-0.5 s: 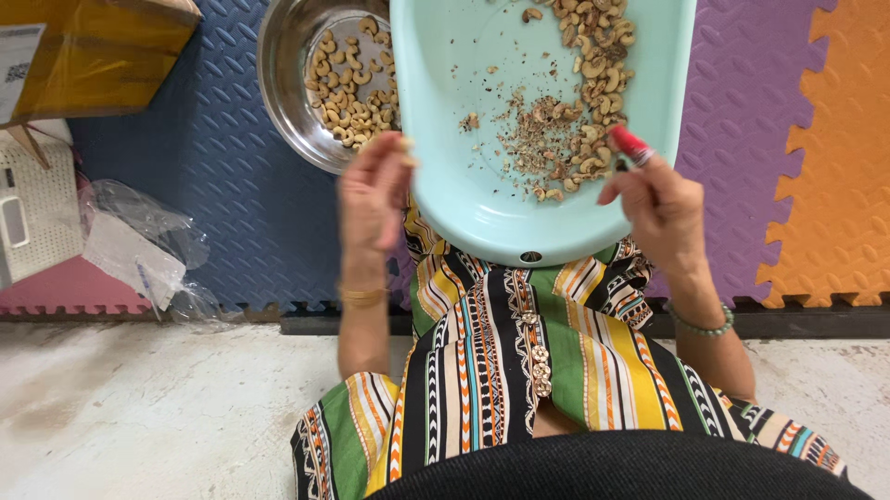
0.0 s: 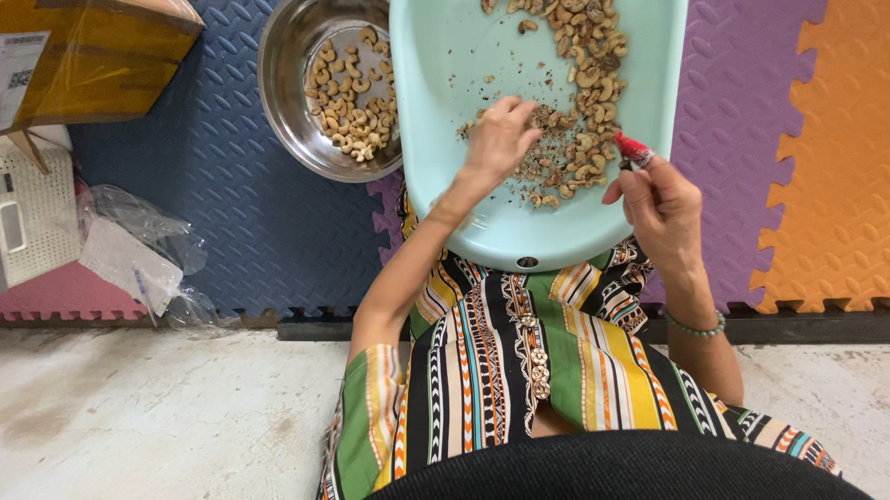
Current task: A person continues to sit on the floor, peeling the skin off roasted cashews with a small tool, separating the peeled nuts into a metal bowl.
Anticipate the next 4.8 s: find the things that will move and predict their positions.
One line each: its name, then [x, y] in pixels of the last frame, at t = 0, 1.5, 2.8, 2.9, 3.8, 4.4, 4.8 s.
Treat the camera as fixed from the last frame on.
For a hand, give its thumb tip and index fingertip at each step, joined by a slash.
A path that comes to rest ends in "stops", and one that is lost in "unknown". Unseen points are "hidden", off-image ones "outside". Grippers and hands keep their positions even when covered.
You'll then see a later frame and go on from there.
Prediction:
small metal peeling knife: [624, 164] [554, 183] [553, 187] [553, 189] [565, 182] [547, 189] [551, 191]
left hand: [538, 132]/[538, 109] [537, 182]/[530, 161] [527, 176]/[526, 158] [527, 175]/[525, 157] [524, 174]/[531, 158] [529, 184]/[525, 162] [533, 194]/[529, 173]
right hand: [625, 173]/[621, 143] [558, 193]/[553, 156] [561, 200]/[547, 171] [561, 200]/[547, 169] [568, 197]/[558, 154] [553, 199]/[542, 173] [554, 199]/[546, 176]

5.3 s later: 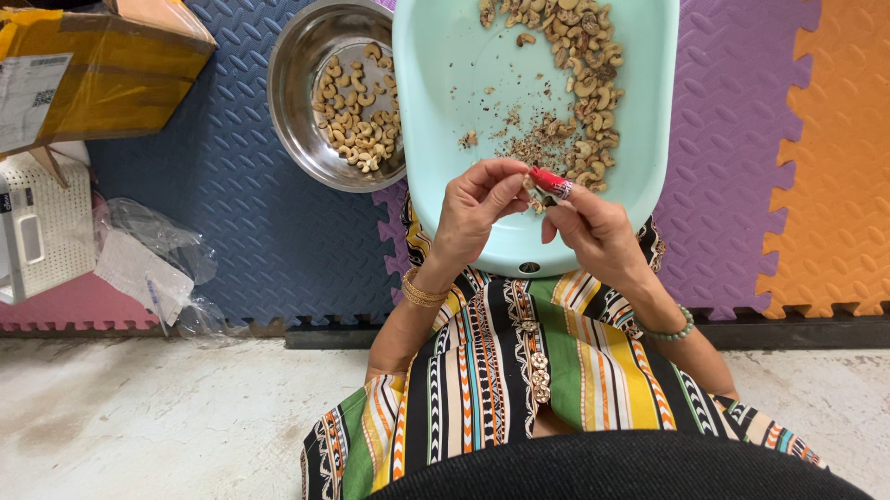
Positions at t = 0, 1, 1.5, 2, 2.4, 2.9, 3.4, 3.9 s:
small metal peeling knife: [547, 199] [543, 202] [547, 203] [543, 199] [550, 200] [543, 194] [543, 179] [542, 180]
right hand: [553, 210]/[542, 178] [555, 210]/[544, 215] [551, 208]/[546, 202] [549, 208]/[541, 203] [555, 207]/[549, 193] [555, 210]/[545, 198] [556, 205]/[544, 201] [553, 204]/[541, 211]

